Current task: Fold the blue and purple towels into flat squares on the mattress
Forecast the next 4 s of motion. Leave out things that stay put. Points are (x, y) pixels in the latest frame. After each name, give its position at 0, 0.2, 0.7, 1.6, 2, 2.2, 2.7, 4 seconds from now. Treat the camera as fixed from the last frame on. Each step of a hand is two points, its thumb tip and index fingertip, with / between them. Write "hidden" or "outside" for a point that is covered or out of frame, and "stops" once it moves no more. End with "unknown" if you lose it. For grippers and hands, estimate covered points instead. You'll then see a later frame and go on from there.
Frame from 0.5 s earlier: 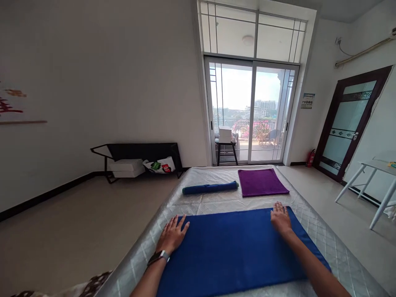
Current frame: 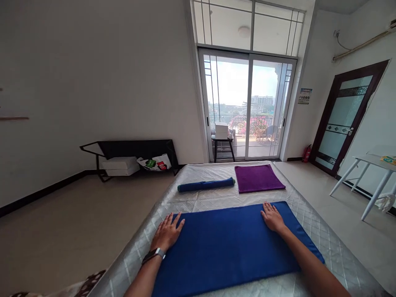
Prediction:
flat blue towel: (232, 240) (232, 240) (232, 240) (230, 238) (232, 237) (233, 237) (233, 237) (195, 244)
left hand: (183, 221)/(180, 212) (183, 221)/(180, 213) (183, 220)/(179, 212) (192, 216)/(190, 210) (310, 274)/(302, 263) (320, 267)/(316, 269) (302, 257)/(304, 257) (134, 289)/(130, 296)
right hand: (261, 211)/(262, 202) (282, 206)/(282, 200) (234, 247)/(235, 227) (286, 201)/(283, 200) (282, 201)/(281, 201) (282, 200)/(281, 201) (282, 199)/(281, 202) (173, 214)/(169, 214)

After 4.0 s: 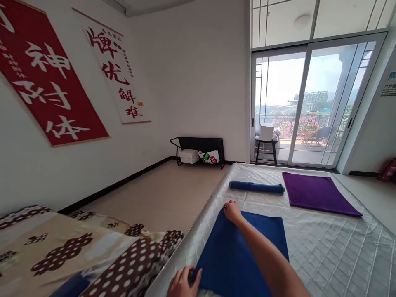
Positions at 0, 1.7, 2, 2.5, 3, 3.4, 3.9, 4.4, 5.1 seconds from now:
flat blue towel: (246, 247) outside (317, 281) (284, 264) stops
left hand: (200, 268)/(196, 271) outside/(353, 287) (260, 271)/(255, 262) (234, 282)/(236, 278) (230, 284)/(232, 280) (240, 273)/(241, 266) (286, 265)/(283, 246) (248, 257)/(241, 238) (269, 228)/(262, 216)
right hand: (225, 208)/(222, 207) (387, 166)/(369, 161) (286, 212)/(284, 200) outside/(313, 279) (316, 293)/(309, 272) (304, 266)/(307, 247) (307, 268)/(308, 249) (297, 231)/(299, 221) (297, 232)/(299, 221)

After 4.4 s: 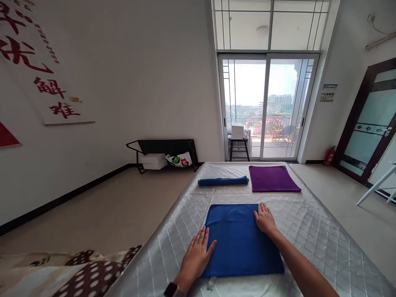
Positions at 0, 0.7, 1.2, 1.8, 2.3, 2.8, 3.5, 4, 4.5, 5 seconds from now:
left hand: (214, 242)/(209, 228) (234, 213)/(229, 206) (236, 212)/(234, 205) (219, 209)/(213, 202) (255, 215)/(252, 207) (220, 208)/(216, 201) (225, 211)/(219, 205) (223, 211)/(216, 205) (261, 227)/(258, 216) (215, 226)/(208, 217)
right hand: (255, 211)/(258, 202) (255, 211)/(259, 203) (256, 211)/(259, 203) (255, 211)/(259, 203) (256, 212)/(259, 203) (256, 211)/(259, 203) (255, 211)/(259, 203) (258, 218)/(262, 208) stops

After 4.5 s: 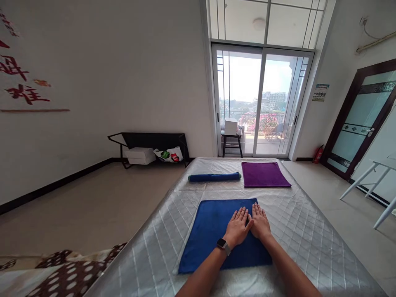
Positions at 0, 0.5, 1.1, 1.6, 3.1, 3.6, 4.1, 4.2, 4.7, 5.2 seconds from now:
left hand: (252, 221)/(249, 211) (206, 222)/(199, 213) (241, 225)/(237, 212) (213, 231)/(206, 218) (206, 246)/(199, 230) (228, 233)/(222, 219) (230, 220)/(224, 209) (221, 219)/(213, 209) (217, 220)/(210, 210) (204, 217)/(197, 209)
right hand: (249, 215)/(252, 204) (249, 213)/(253, 204) (249, 225)/(253, 213) (249, 224)/(253, 213) (252, 233)/(256, 220) (248, 222)/(252, 210) (248, 222)/(253, 210) (248, 222)/(252, 211) (248, 204)/(251, 197) (247, 206)/(252, 198)

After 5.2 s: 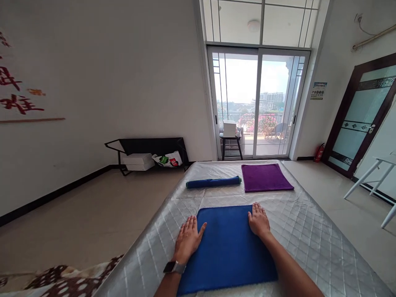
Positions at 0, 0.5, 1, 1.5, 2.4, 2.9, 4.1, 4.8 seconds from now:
left hand: (203, 225)/(195, 217) (238, 216)/(235, 207) (210, 214)/(203, 207) (249, 215)/(245, 207) (252, 222)/(249, 212) (210, 223)/(201, 214) (229, 233)/(225, 220) (210, 235)/(203, 222)

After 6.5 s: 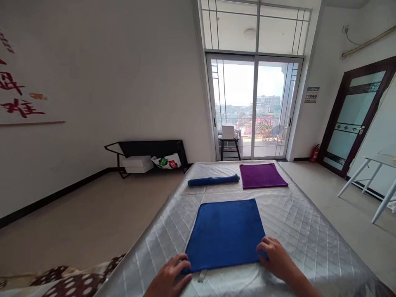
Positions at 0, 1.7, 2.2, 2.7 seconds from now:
flat blue towel: (227, 231) (246, 244) (269, 247) (277, 230)
left hand: (190, 270)/(193, 266) (176, 249)/(190, 243) (205, 235)/(212, 233) (219, 216)/(219, 216)
right hand: (261, 251)/(254, 250) (310, 230)/(299, 220) (334, 232)/(325, 218) (347, 226)/(338, 211)

